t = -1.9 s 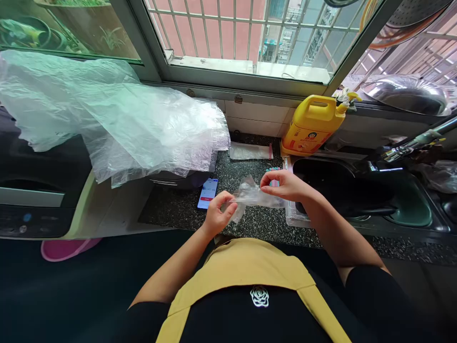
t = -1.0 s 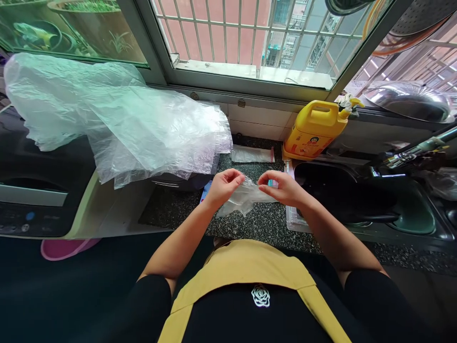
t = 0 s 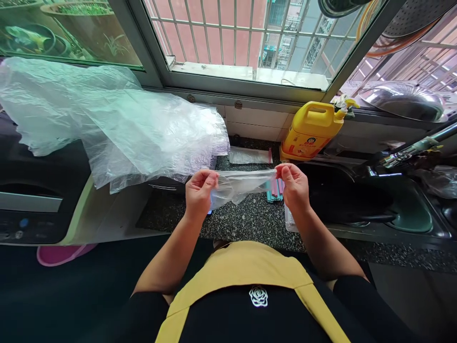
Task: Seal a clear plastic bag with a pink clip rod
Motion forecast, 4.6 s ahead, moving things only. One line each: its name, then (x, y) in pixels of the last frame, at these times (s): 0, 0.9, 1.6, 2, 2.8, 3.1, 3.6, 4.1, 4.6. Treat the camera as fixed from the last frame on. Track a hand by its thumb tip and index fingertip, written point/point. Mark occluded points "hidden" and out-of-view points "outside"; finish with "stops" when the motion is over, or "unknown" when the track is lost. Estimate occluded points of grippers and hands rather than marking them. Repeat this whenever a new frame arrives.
small clear plastic bag: (243, 184) (236, 183) (234, 182) (222, 180) (269, 191) (264, 191) (253, 187) (252, 183) (249, 176)
left hand: (217, 173)/(217, 178) (201, 167)/(204, 164) (216, 169)/(215, 174) (182, 168)/(182, 172) (258, 180)/(257, 187) (245, 180)/(243, 185) (223, 176)/(226, 180) (218, 165)/(219, 168) (208, 162)/(207, 169)
right hand: (284, 167)/(275, 173) (269, 167)/(271, 168) (256, 187)/(254, 176) (274, 176)/(276, 177) (289, 178)/(291, 171) (300, 186)/(291, 185) (292, 178)/(293, 184) (293, 187)/(277, 167) (278, 194)/(269, 167)

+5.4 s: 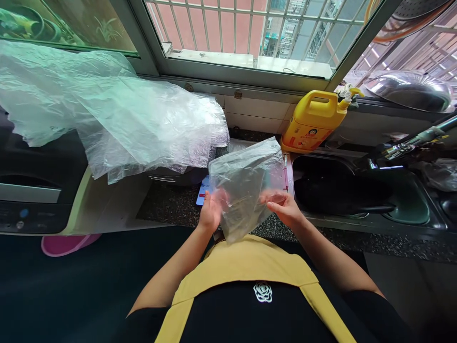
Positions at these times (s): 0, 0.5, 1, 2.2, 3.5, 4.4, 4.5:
small clear plastic bag: (245, 186) (238, 197) (241, 200) (238, 190) (252, 186) stops
left hand: (208, 187)/(223, 189) (228, 199)/(227, 200) (216, 187)/(213, 189) (234, 178)/(228, 164) (253, 167)/(251, 173) (220, 193)/(223, 189) (223, 184)/(225, 180)
right hand: (267, 204)/(264, 202) (269, 191)/(264, 192) (270, 189)/(270, 189) (249, 186)/(250, 192) (256, 179)/(257, 173) (263, 176)/(267, 182) (267, 175)/(271, 181)

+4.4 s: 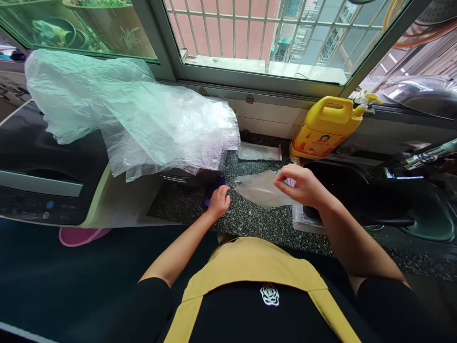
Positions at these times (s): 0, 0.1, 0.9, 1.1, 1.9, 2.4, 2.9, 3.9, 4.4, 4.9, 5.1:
small clear plastic bag: (263, 189) (263, 187) (283, 185) (277, 182) (267, 178) (262, 173) (266, 181) (267, 177) (275, 177) (286, 167) (279, 168)
left hand: (228, 196)/(231, 191) (231, 187)/(234, 182) (263, 174)/(256, 178) (264, 171)/(256, 173) (252, 175)/(247, 178) (235, 168)/(235, 167) (271, 164)/(267, 168) (266, 189)/(267, 180) (275, 182)/(273, 163) (264, 158)/(262, 163) (263, 159)/(261, 164)
right hand: (274, 181)/(278, 187) (277, 180)/(281, 187) (303, 177)/(308, 183) (295, 180)/(297, 169) (296, 167)/(296, 164) (284, 176)/(284, 181) (275, 181)/(277, 178) (282, 171)/(281, 173) (280, 170)/(278, 172) (293, 195)/(287, 166) (275, 184)/(267, 176)

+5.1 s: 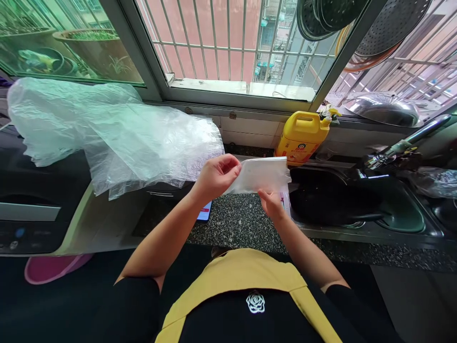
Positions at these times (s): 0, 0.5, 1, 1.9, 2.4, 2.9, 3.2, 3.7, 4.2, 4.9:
small clear plastic bag: (260, 175) (247, 181) (246, 180) (249, 185) (247, 197) (240, 202) (240, 205) (244, 201) (250, 193) (263, 187)
left hand: (242, 168)/(241, 172) (236, 166)/(236, 170) (240, 173)/(238, 164) (248, 185)/(246, 189) (239, 189)/(240, 192) (238, 194)/(238, 197) (238, 192)/(239, 195) (238, 185)/(237, 192) (211, 199)/(221, 188) (250, 207)/(250, 206)
right hand: (258, 191)/(252, 184) (254, 191)/(255, 187) (264, 171)/(265, 177) (251, 195)/(249, 194) (254, 197)/(253, 193) (251, 195)/(253, 198) (248, 193)/(249, 190) (259, 188)/(261, 190) (260, 176)/(264, 182) (271, 173)/(277, 177)

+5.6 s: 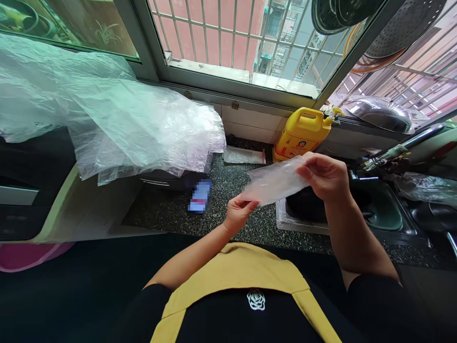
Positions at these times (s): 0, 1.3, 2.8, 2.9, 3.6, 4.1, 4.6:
small clear plastic bag: (275, 181) (253, 179) (245, 191) (248, 190) (257, 196) (251, 201) (252, 204)
left hand: (260, 202)/(257, 202) (249, 161)/(243, 163) (239, 167)/(239, 168) (221, 176)/(221, 179) (247, 183)/(248, 181) (255, 190)/(250, 194) (252, 199)/(248, 203)
right hand: (295, 169)/(298, 171) (258, 198)/(263, 205) (252, 185)/(254, 193) (254, 186)/(257, 193) (263, 194)/(266, 202) (260, 188)/(261, 192) (257, 190)/(258, 194)

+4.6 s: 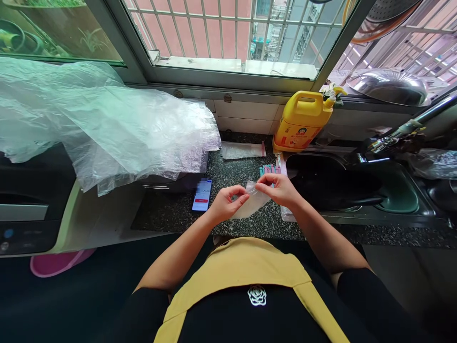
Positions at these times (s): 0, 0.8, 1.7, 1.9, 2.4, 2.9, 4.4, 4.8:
small clear plastic bag: (251, 200) (246, 200) (236, 205) (232, 204) (233, 201) (234, 196) (237, 206) (237, 207)
pink clip rod: (279, 174) (279, 174) (279, 174) (279, 174) (278, 172) (275, 165) (238, 194) (238, 193)
left hand: (251, 196)/(247, 200) (240, 199)/(250, 201) (232, 201)/(240, 200) (230, 200)/(237, 200) (230, 197)/(237, 197) (231, 193)/(239, 193) (235, 191)/(238, 203) (235, 191)/(239, 202)
right hand: (255, 185)/(257, 190) (264, 182)/(257, 179) (256, 188)/(255, 189) (276, 181)/(275, 183) (274, 177)/(276, 178) (276, 173)/(278, 175) (250, 199)/(249, 196) (251, 198)/(248, 195)

